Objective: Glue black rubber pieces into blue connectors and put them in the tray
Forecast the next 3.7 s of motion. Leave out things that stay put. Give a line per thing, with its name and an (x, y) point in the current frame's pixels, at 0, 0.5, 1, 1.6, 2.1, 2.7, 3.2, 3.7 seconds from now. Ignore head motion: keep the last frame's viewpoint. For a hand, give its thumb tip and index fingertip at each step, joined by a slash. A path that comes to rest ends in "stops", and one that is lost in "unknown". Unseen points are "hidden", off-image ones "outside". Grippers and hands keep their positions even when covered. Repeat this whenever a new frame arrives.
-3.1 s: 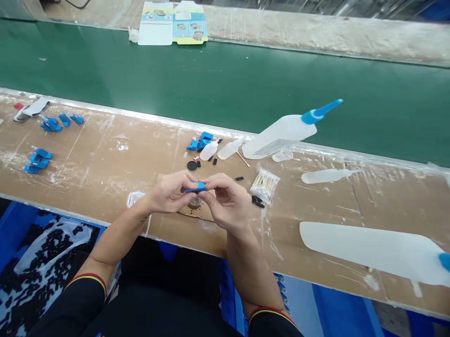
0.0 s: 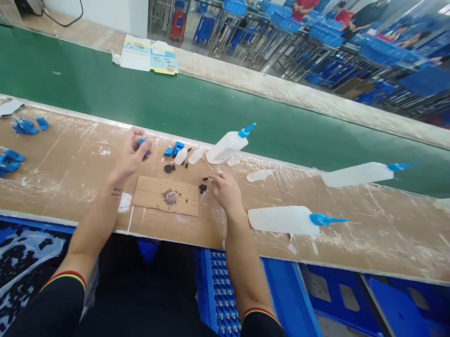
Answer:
blue connector: (142, 144) (155, 166) (159, 171) (161, 165) (161, 165) (165, 169) (163, 170) (169, 177)
black rubber piece: (210, 178) (185, 165) (170, 172) (182, 186) (170, 196) (178, 162) (167, 170) hidden
left hand: (152, 141)/(143, 138) (162, 173)/(169, 163) (173, 173)/(169, 177) (168, 169)/(166, 162) (161, 156)/(166, 161) (166, 162)/(171, 165) (169, 164)/(172, 168) (175, 182)/(175, 178)
right hand: (213, 180)/(206, 177) (188, 169)/(186, 163) (174, 178)/(170, 174) (186, 190)/(186, 189) (178, 198)/(175, 200) (182, 166)/(184, 163) (173, 174)/(170, 174) (174, 184)/(178, 176)

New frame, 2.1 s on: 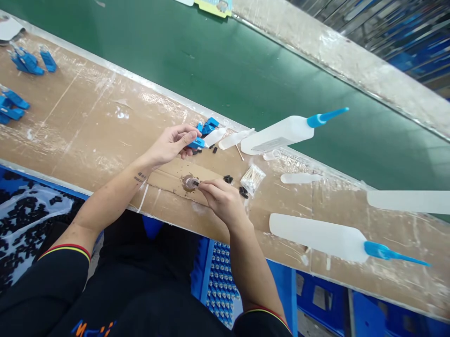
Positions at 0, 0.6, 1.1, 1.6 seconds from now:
blue connector: (197, 143) (199, 151) (196, 152) (207, 164)
black rubber piece: (195, 183) (222, 144) (203, 152) hidden
left hand: (201, 131)/(200, 138) (202, 140)/(206, 145) (206, 144)/(204, 149) (213, 171)/(212, 164)
right hand: (202, 187)/(197, 187) (222, 149)/(224, 146) (206, 158)/(202, 157) (207, 171)/(217, 163)

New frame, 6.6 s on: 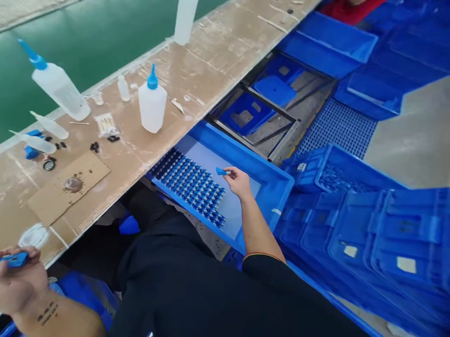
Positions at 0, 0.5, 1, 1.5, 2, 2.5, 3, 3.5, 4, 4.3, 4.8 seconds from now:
blue connector: hidden hidden outside outside (2, 213) (11, 217) outside outside (7, 199) (15, 199) (16, 198)
black rubber piece: hidden hidden hidden (94, 163) (30, 170) (34, 195) (47, 194) (62, 197) (16, 177) (19, 185) hidden
right hand: (220, 174)/(220, 171) (220, 183)/(215, 174) unknown

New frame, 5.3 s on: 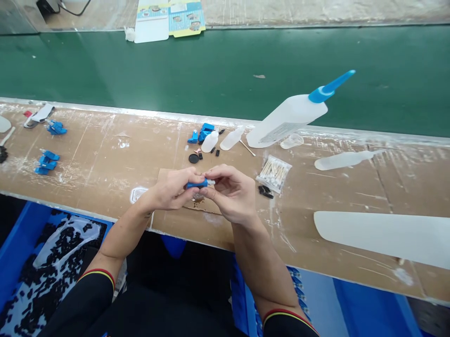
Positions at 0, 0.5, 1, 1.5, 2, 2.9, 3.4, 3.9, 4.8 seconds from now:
blue connector: (198, 184) (193, 198) (188, 265) outside outside hidden hidden hidden hidden
blue connector: (60, 129) (60, 129) (60, 129) hidden hidden hidden (62, 138) (132, 170) (160, 158)
left hand: (198, 190)/(204, 186) (197, 210)/(197, 206) (190, 264)/(191, 261) (210, 270)/(213, 257) (206, 268)/(204, 257) (62, 139)/(61, 136) (67, 136)/(63, 132) (130, 167)/(134, 166) (154, 135)/(156, 137)
right hand: (198, 189)/(205, 176) (205, 203)/(203, 192) (201, 279)/(198, 262) outside outside unknown

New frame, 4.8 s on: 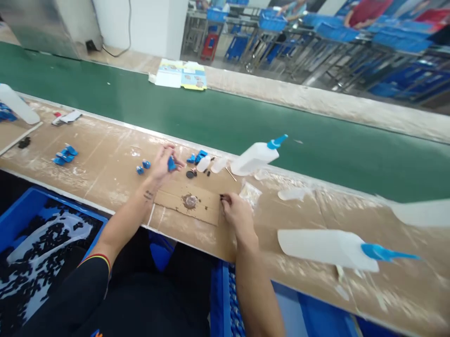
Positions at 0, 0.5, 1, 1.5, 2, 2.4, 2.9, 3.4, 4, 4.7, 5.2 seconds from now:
blue connector: (172, 165) (167, 173) (180, 170) (181, 169) (182, 161) (190, 169) (195, 173) (198, 173) (187, 165) (180, 163) (190, 171)
black rubber piece: (223, 198) (192, 178) (194, 171) (196, 198) (194, 199) (206, 168) (201, 175) (208, 173) (216, 181) (194, 199) (200, 175)
left hand: (173, 147)/(171, 150) (192, 178)/(191, 175) (195, 174)/(190, 177) (184, 169)/(182, 157) (186, 167)/(185, 160) (194, 178)/(194, 167) (198, 185)/(201, 167) (197, 186)/(200, 167) (189, 170)/(188, 160) (183, 166)/(181, 159) (195, 182)/(197, 169)
right hand: (225, 202)/(221, 198) (196, 178)/(192, 174) (197, 179)/(191, 177) (200, 202)/(198, 201) (199, 201)/(196, 202) (207, 171)/(209, 168) (201, 178)/(203, 176) (210, 175)/(209, 174) (213, 186)/(215, 182) (201, 202)/(196, 202) (200, 177)/(202, 175)

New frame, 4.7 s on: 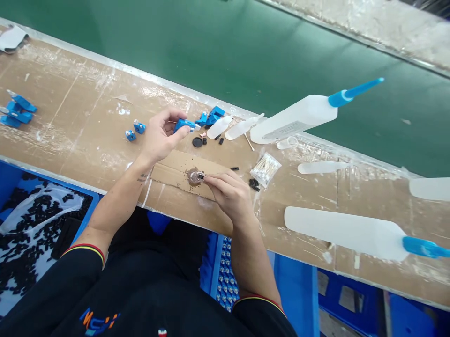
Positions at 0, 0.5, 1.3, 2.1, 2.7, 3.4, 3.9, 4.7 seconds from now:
blue connector: (186, 125) (203, 146) (208, 155) (235, 288) (273, 319) hidden hidden hidden
blue connector: (130, 136) (130, 136) (130, 136) (130, 136) (130, 136) (130, 136) (130, 136) (199, 126)
black rubber piece: (200, 176) (216, 145) hidden hidden hidden hidden hidden hidden
black rubber piece: (235, 168) (235, 168) (235, 168) (235, 168) (235, 168) (235, 168) (235, 168) (243, 155)
left hand: (189, 130)/(187, 119) (207, 157)/(212, 135) (210, 160)/(213, 150) (225, 291)/(233, 304) (222, 277)/(243, 283) (184, 228)/(191, 228) (121, 137)/(112, 117) (216, 127)/(216, 124)
right hand: (209, 180)/(203, 180) (215, 149)/(218, 146) (207, 161)/(208, 151) (244, 299)/(225, 271) (272, 319)/(276, 320) outside/(297, 332) (259, 208)/(262, 202) (241, 157)/(240, 155)

